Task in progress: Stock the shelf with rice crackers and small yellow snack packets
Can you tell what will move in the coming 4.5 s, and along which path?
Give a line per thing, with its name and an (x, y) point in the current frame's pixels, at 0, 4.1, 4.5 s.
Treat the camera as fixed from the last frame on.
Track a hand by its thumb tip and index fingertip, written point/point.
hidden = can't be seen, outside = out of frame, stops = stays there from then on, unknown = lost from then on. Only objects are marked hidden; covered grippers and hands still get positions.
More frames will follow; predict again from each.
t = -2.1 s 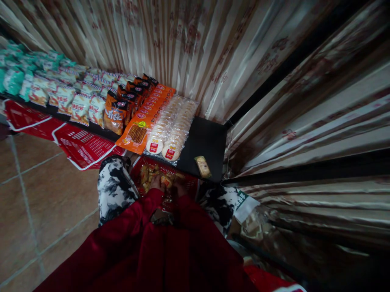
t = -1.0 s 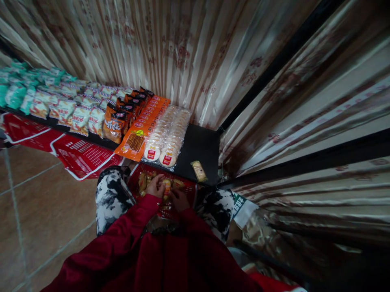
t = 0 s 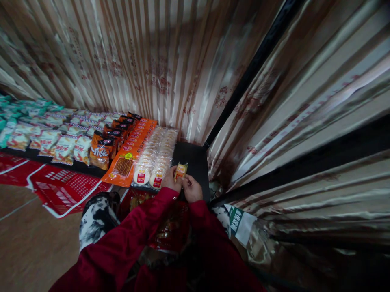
small yellow snack packet: (181, 172) (180, 138) (180, 138)

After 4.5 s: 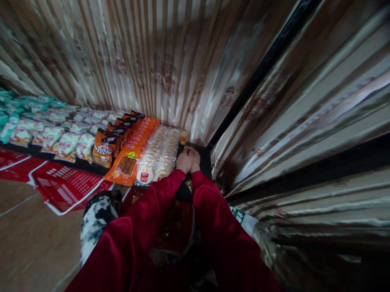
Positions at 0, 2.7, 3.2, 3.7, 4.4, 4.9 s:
small yellow snack packet: hidden (157, 218) (160, 215) (164, 215) (166, 216) (170, 215)
left hand: (189, 153)/(191, 152) (151, 224)/(153, 223) (156, 227)/(158, 219) (160, 225)/(162, 220) (163, 222)/(163, 223) (172, 219)/(166, 214)

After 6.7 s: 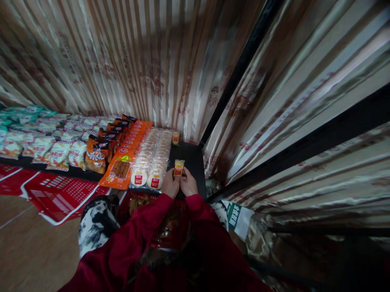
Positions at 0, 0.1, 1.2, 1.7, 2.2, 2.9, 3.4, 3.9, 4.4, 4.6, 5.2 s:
small yellow snack packet: (179, 168) (179, 165) (185, 145) (186, 143) (186, 141) (184, 138) stops
left hand: (177, 176)/(177, 169) (178, 173)/(178, 167) (184, 150)/(184, 150) (184, 148)/(185, 148) unknown
right hand: (179, 177)/(180, 166) (179, 174)/(180, 163) (185, 152)/(185, 148) unknown

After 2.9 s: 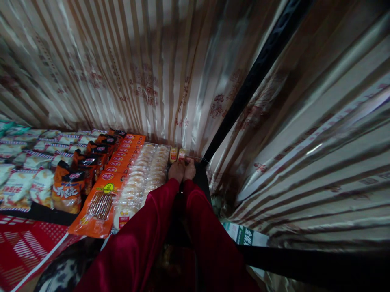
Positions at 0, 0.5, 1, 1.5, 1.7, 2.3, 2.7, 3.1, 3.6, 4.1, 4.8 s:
small yellow snack packet: hidden hidden hidden hidden hidden (187, 233) (184, 226) (186, 229) (182, 226) (180, 229) (179, 233)
left hand: (180, 166)/(182, 167) (180, 166)/(180, 168) (180, 165)/(181, 165) (182, 167)/(182, 168) (182, 167)/(183, 169) (183, 196)/(185, 195) (178, 237)/(180, 223) (182, 233)/(180, 220) (184, 225)/(181, 218) (182, 224)/(182, 225) (174, 226)/(177, 223)
right hand: (182, 161)/(185, 160) (182, 161)/(184, 160) (181, 161)/(183, 160) (182, 163)/(184, 160) (182, 166)/(183, 162) (188, 194)/(184, 187) (187, 228)/(188, 212) (186, 228)/(186, 213) (188, 225)/(185, 211) (185, 229)/(183, 214) (184, 231)/(185, 217)

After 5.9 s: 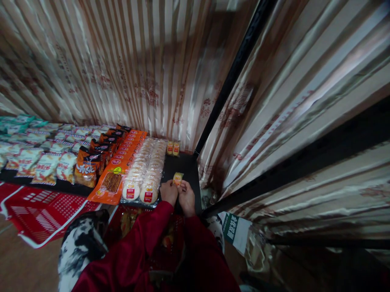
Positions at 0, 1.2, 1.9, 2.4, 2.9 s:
small yellow snack packet: (177, 179) (184, 159) (185, 151) stops
left hand: (174, 184)/(176, 182) (184, 165)/(186, 167) (191, 157)/(193, 158) (184, 157)/(185, 155) (183, 157)/(185, 156)

